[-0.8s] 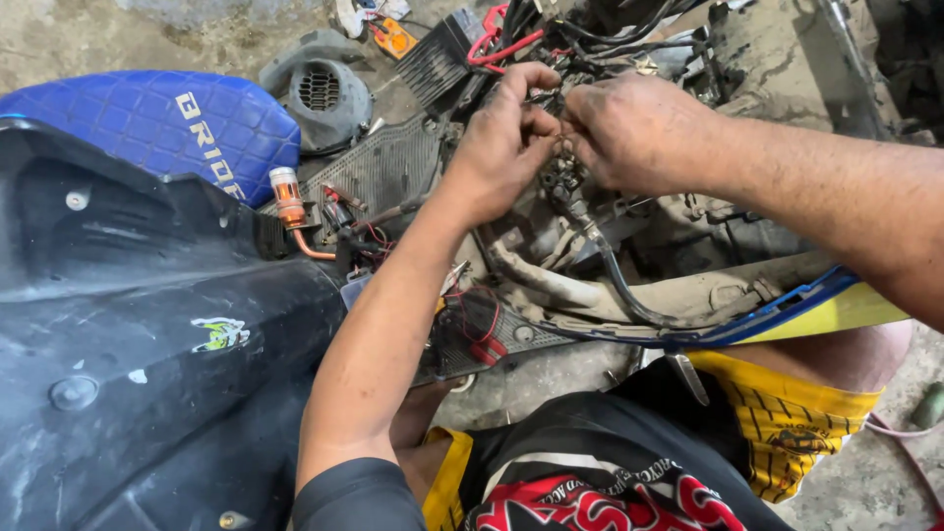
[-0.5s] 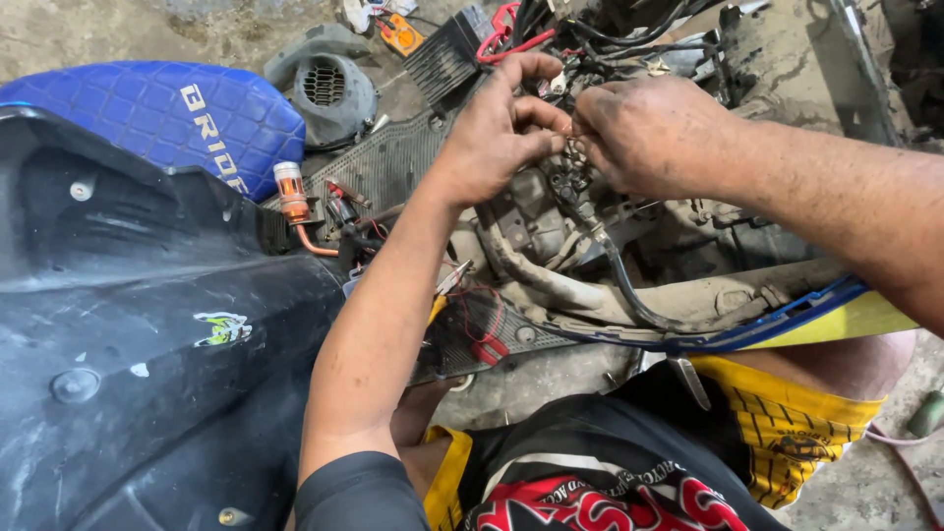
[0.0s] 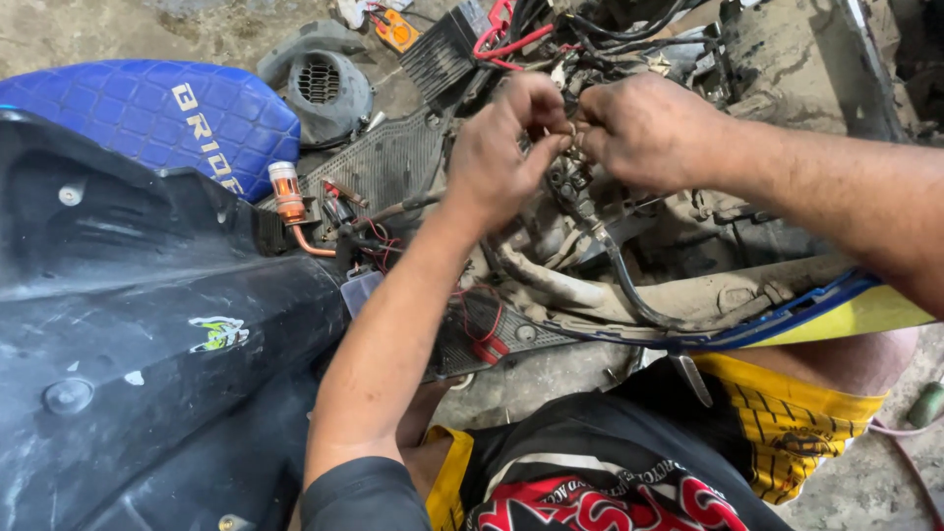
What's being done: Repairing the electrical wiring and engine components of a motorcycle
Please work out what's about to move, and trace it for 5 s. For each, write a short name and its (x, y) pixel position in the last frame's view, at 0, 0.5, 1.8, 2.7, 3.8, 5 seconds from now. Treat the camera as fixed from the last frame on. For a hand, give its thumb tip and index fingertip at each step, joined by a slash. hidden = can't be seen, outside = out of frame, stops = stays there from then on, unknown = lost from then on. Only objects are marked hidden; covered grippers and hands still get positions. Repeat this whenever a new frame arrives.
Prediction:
left hand: (570, 145)/(553, 105) (557, 135)/(568, 144) (554, 143)/(578, 139) (565, 134)/(575, 59) (568, 139)/(560, 154) (562, 150)/(568, 158)
right hand: (586, 133)/(611, 146) (591, 141)/(596, 134) (587, 141)/(599, 134) (588, 107)/(611, 108) (590, 151)/(593, 140) (594, 151)/(605, 144)

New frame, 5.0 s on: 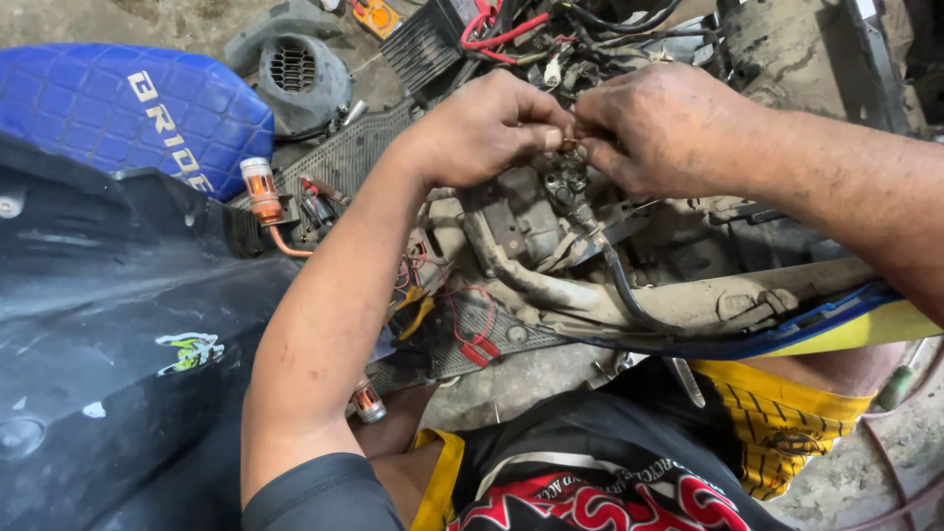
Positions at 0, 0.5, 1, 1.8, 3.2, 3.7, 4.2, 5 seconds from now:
yellow-handled needle-nose pliers: (415, 304) (415, 304) (415, 304) (416, 368) (684, 154) (658, 164) (657, 166) (650, 170)
thin red wire: (571, 142) (572, 128) (573, 116) (573, 116) (564, 148) (558, 147) (556, 149) (551, 153)
left hand: (561, 146)/(567, 155) (562, 146)/(566, 131) (420, 296)/(405, 254) (421, 363)/(413, 354) (562, 159)/(569, 149) (551, 172)/(555, 164) (557, 172)/(558, 157) (561, 171)/(565, 158)

